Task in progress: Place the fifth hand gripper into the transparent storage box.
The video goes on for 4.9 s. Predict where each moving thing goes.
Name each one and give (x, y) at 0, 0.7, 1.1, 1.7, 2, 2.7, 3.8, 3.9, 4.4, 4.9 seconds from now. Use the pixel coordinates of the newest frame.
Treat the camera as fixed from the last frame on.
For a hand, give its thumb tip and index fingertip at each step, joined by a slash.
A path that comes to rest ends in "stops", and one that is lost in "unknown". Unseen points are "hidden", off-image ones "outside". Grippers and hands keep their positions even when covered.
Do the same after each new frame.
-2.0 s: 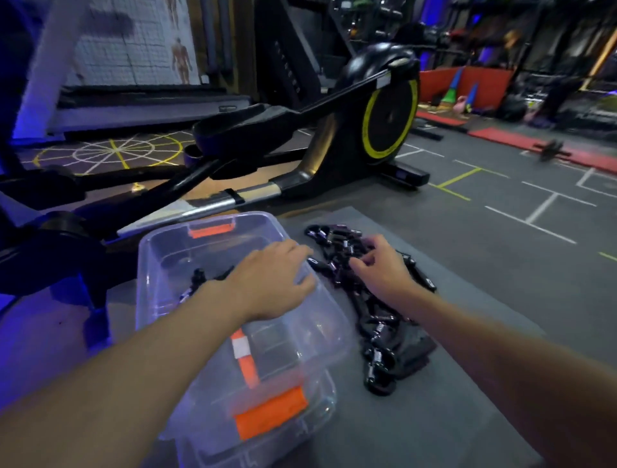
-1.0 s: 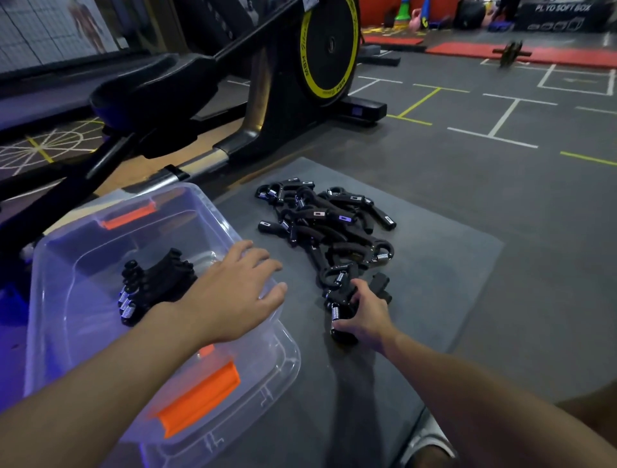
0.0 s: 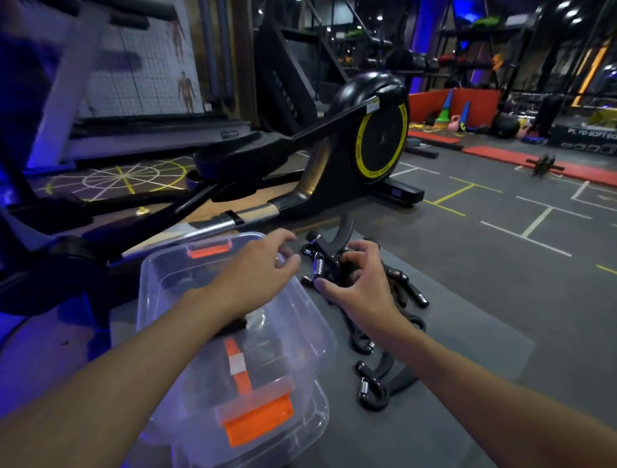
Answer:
black hand gripper: (330, 253) (193, 251) (184, 278) (173, 287) (172, 289) (203, 325) stops
left hand: (298, 254)/(299, 236) (203, 246)/(204, 238) (186, 270)/(189, 263) (181, 277)/(183, 270) (181, 279)/(185, 270) (157, 301)/(159, 284) (156, 303)/(152, 278) (156, 304)/(152, 278) (157, 304)/(153, 280) (155, 307)/(148, 279)
right hand: (312, 284)/(343, 249) (230, 265)/(249, 211) (239, 255)/(237, 247) (228, 263)/(236, 256) (229, 266)/(234, 258) (244, 303)/(248, 298) (228, 317)/(237, 309) (228, 320)/(236, 308) (225, 321)/(231, 308) (225, 320)/(231, 307)

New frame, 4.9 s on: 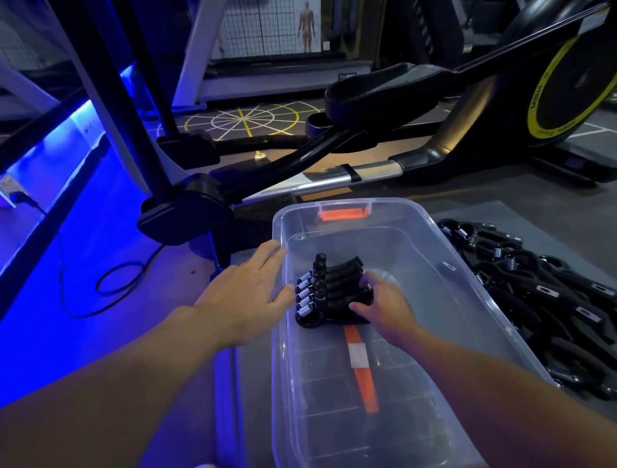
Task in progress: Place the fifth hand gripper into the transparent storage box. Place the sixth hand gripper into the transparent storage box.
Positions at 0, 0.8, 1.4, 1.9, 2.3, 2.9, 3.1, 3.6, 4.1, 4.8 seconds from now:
black hand gripper with counter: (534, 291) (534, 291) (534, 291) (534, 291) (533, 290) (524, 284) (544, 269) (537, 231) (437, 239) (396, 242)
left hand: (292, 281)/(285, 242) (292, 283)/(284, 243) (389, 258)/(379, 231) (529, 312)/(499, 273) (534, 311)/(490, 268) (530, 302)/(495, 271) (517, 288)/(497, 259) (464, 261)/(479, 207) (390, 260)/(397, 225) (361, 229)/(361, 217)
right hand: (352, 303)/(362, 290) (353, 304)/(364, 281) (452, 247)/(451, 233) (588, 317)/(598, 309) (536, 298)/(551, 278) (540, 287)/(546, 275) (562, 270)/(568, 259) (591, 226)/(611, 206) (499, 241)/(500, 238) (447, 231)/(456, 183)

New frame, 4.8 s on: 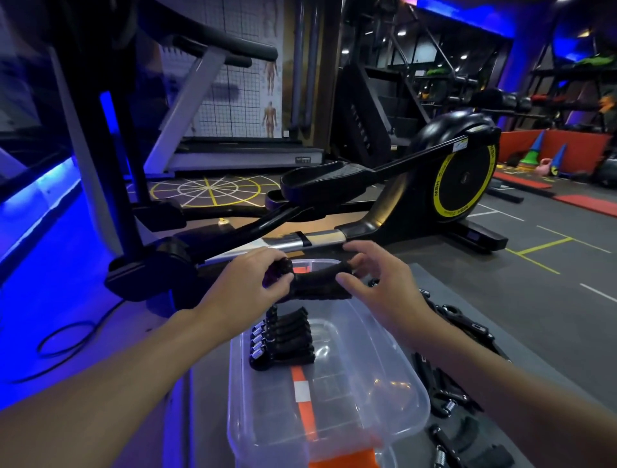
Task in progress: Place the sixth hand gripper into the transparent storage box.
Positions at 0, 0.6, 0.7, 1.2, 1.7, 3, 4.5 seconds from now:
black hand gripper with counter: (310, 283) (302, 298) (300, 301) (286, 342) (282, 354) (279, 357) (279, 358)
left hand: (291, 275)/(292, 269) (287, 282)/(287, 279) (284, 289)/(285, 282) (260, 325)/(256, 290) (256, 327)/(259, 295) (248, 336)/(243, 295) (246, 341)/(242, 297)
right hand: (338, 276)/(341, 250) (326, 291)/(322, 282) (325, 296)/(320, 287) (315, 336)/(307, 330) (308, 352)/(300, 345) (305, 355)/(310, 344) (301, 354)/(303, 332)

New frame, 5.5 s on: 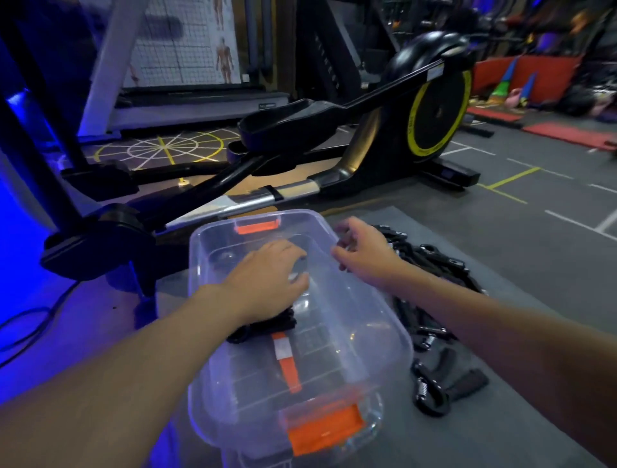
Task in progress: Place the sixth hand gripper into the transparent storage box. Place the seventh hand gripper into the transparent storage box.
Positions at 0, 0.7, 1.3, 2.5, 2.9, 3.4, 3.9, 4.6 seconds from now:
black hand gripper: (442, 384) (469, 388) (472, 382) (328, 250) (286, 275) (275, 294) (268, 296) (261, 322)
left hand: (306, 272)/(303, 251) (415, 326)/(400, 305) (413, 329)/(403, 307) (295, 233)/(294, 232) (277, 258)/(277, 258) (266, 273)/(267, 270) (229, 273)/(230, 256) (213, 297)/(211, 269)
right hand: (333, 250)/(332, 234) (426, 392)/(445, 367) (425, 388)/(446, 363) (308, 307)/(325, 242) (313, 255)/(325, 204) (315, 254)/(314, 255) (300, 271)/(300, 270) (291, 302)/(290, 301)

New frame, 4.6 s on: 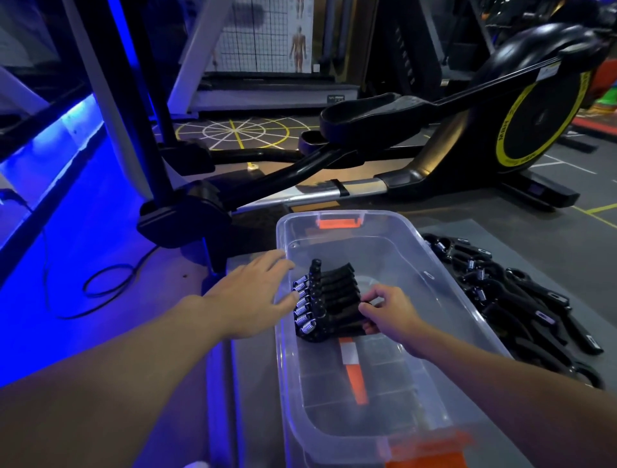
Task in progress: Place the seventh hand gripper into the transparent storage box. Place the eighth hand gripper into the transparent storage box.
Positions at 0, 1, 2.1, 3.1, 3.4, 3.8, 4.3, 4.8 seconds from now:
black hand gripper: (335, 323) (329, 334) stops
black hand gripper with bluish counter: (527, 314) (527, 314) (527, 314) (527, 314) (527, 314) (527, 312) (526, 309) (514, 303)
left hand: (299, 291)/(296, 261) (306, 321)/(288, 255) (304, 334)/(294, 254) (305, 326)/(290, 259) (365, 282)/(350, 259) (472, 311)/(448, 287) (502, 311)/(468, 281) (503, 310)/(472, 286)
right hand: (364, 308)/(364, 306) (359, 328)/(366, 315) (353, 324)/(364, 313) (357, 324)/(364, 300) (397, 272)/(398, 266) (532, 307)/(534, 305) (538, 321)/(556, 309) (534, 319)/(537, 305)

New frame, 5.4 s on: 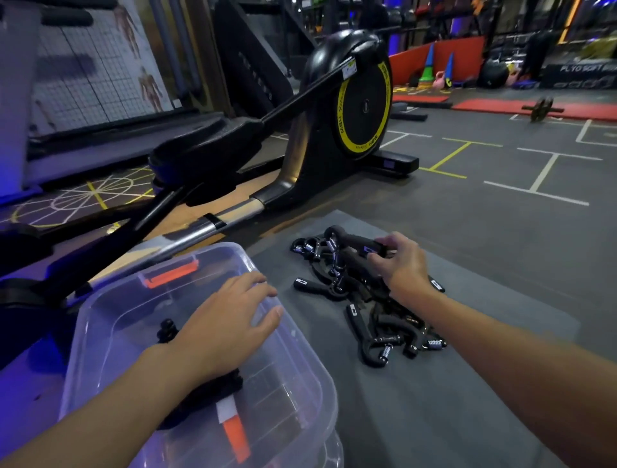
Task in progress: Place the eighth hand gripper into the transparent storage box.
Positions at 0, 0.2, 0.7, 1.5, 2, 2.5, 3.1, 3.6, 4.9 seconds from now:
black hand gripper with bluish counter: (355, 252) (320, 231) (208, 251) (134, 293) (148, 329) (158, 349) (179, 393) (191, 401) (199, 410)
left hand: (282, 303)/(281, 286) (254, 288)/(258, 263) (161, 329)/(164, 266) (80, 328)/(97, 293) (102, 344)/(87, 330) (114, 347)/(111, 321) (90, 387)/(107, 349) (68, 409)/(92, 358) (75, 408)/(83, 346)
right hand: (369, 253)/(372, 242) (337, 236)/(342, 221) (237, 256)/(246, 234) (174, 282)/(187, 272) (181, 342)/(148, 301) (179, 332)/(159, 323) (208, 372)/(189, 369) (216, 379)/(200, 379) (223, 388)/(222, 374)

